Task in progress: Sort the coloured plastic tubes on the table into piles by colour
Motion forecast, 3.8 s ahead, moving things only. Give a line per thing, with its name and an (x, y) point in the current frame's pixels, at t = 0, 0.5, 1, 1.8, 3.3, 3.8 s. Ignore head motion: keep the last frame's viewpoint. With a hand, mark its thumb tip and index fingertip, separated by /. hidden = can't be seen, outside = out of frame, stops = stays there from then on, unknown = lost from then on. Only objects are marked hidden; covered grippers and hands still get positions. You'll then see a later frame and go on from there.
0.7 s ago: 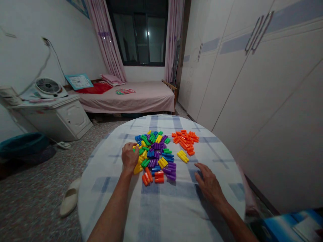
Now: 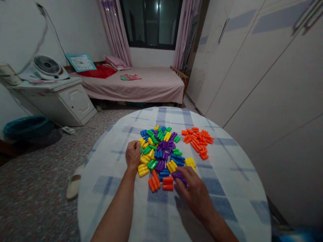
orange tube block: (168, 184) (164, 190) (150, 193) hidden hidden hidden
right hand: (180, 178)/(175, 170) (168, 196)/(163, 189) (153, 189)/(149, 184) (204, 145)/(204, 143) (158, 129)/(159, 127) (183, 144)/(179, 141)

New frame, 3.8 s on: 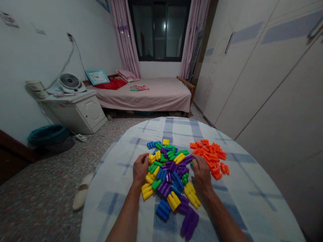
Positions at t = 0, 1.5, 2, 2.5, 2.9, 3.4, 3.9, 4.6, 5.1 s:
yellow tube block: (166, 142) (166, 142) (166, 142) (166, 142) (166, 142) (168, 141) (166, 139) (148, 145) (132, 151)
long yellow tube block: (180, 158) (180, 158) (180, 158) (180, 158) (180, 158) (180, 158) (180, 158) (180, 158) (186, 153)
wide yellow tube block: (151, 159) (129, 157) stops
right hand: (192, 161)/(188, 156) (196, 165)/(193, 162) stops

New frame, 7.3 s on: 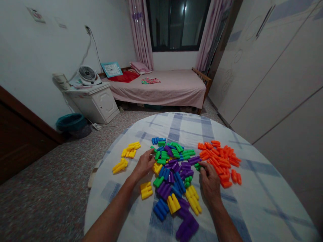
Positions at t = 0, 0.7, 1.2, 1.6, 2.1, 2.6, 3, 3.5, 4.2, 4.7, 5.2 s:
long yellow tube block: (193, 200) (193, 200) (193, 200) (193, 200) (193, 200) (193, 200) (193, 200) (193, 200) (204, 207) (135, 150) (140, 155)
yellow tube block: (146, 190) (147, 174) (157, 167) (121, 156) hidden hidden hidden hidden hidden hidden hidden
yellow tube block: hidden (162, 166) (162, 166) (162, 166) (162, 166) (167, 165) (164, 158) (168, 161) hidden hidden hidden
left hand: (153, 158)/(156, 151) (149, 176)/(150, 169) (159, 168)/(158, 163) (124, 155)/(119, 152) (140, 157)/(141, 153) (169, 168)/(168, 166) (165, 159)/(164, 155) (169, 163)/(171, 160) (198, 206)/(203, 201) (136, 153)/(132, 150) (163, 169)/(166, 164)

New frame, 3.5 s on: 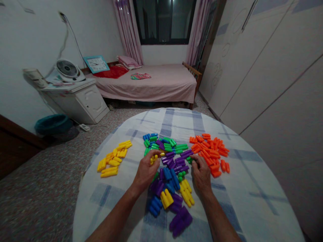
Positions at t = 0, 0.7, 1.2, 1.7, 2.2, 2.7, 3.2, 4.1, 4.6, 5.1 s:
long yellow tube block: (187, 193) (196, 198) (125, 149) (129, 154) stops
yellow tube block: hidden (162, 154) (162, 154) (162, 154) (166, 150) (166, 150) (170, 157) (175, 166) (172, 165) (165, 156)
blue tube block: hidden hidden hidden hidden hidden hidden (180, 159) (183, 159) (179, 160) (192, 160)
left hand: (161, 159)/(163, 156) (191, 198)/(195, 192) (127, 152)/(123, 149) (156, 165)/(159, 160) (164, 156)/(169, 147) (165, 155)/(166, 149) (167, 165)/(169, 156) (171, 163)/(172, 163) (166, 162)/(168, 161) (160, 157)/(161, 155)
right hand: (194, 161)/(191, 158) (194, 162)/(190, 157) (194, 162)/(191, 158) (195, 162)/(190, 158) (194, 162)/(190, 158) (194, 161)/(190, 158) (186, 163)/(192, 150) (184, 166)/(186, 154) (187, 165)/(185, 158) (196, 163)/(190, 159)

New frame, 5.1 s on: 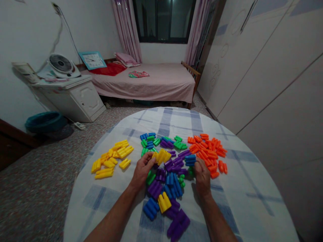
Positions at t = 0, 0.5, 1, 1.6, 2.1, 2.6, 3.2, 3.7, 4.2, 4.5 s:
yellow tube block: (164, 202) (164, 202) (164, 202) (164, 202) (167, 188) (140, 174) (112, 180) stops
yellow tube block: (163, 157) (132, 142) (121, 146) (121, 146) hidden hidden hidden hidden hidden hidden
blue tube block: (190, 161) (176, 162) stops
purple tube block: (178, 225) (178, 225) (178, 225) (178, 225) (178, 225) (178, 225) (186, 220) (194, 202) (196, 208) (196, 208)
left hand: (157, 158)/(159, 156) (136, 148)/(135, 147) (144, 149)/(145, 148) (168, 229)/(162, 182) (167, 195)/(167, 183) (137, 182)/(140, 172) (156, 189)/(156, 179) (154, 185)/(156, 175) (149, 155)/(148, 149) (143, 147)/(145, 144)
right hand: (194, 164)/(188, 160) (190, 163)/(185, 159) (191, 161)/(186, 159) (197, 159)/(193, 154) (184, 216)/(184, 197) (189, 212)/(187, 196) (185, 221)/(185, 201) (191, 209)/(190, 195) (189, 178)/(190, 165) (195, 157)/(192, 148)

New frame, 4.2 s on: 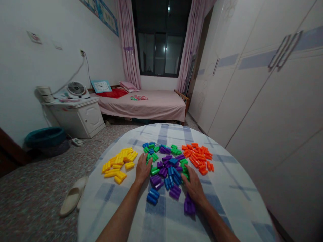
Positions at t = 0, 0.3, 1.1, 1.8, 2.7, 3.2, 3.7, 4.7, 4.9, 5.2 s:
green tube block: (175, 149) (175, 149) (174, 147) (175, 144) (169, 135) stops
green tube block: hidden hidden (157, 149) (157, 149) (157, 149) (157, 149) (157, 149) (157, 149) (157, 149) (161, 139)
left hand: (151, 158)/(149, 154) (146, 151)/(147, 150) (146, 151)/(147, 150) (147, 152)/(148, 150) (147, 152)/(148, 150) (147, 152)/(148, 150) (147, 152)/(148, 150) (147, 152)/(148, 150) (147, 152)/(148, 150) (148, 149)/(148, 146)
right hand: (184, 174)/(184, 165) (187, 158)/(185, 152) (173, 152)/(175, 143) (177, 148)/(175, 143) (184, 158)/(181, 153) (185, 161)/(184, 159) (169, 148)/(167, 146) (165, 146)/(159, 145) (162, 149)/(158, 148) (162, 143)/(162, 143)

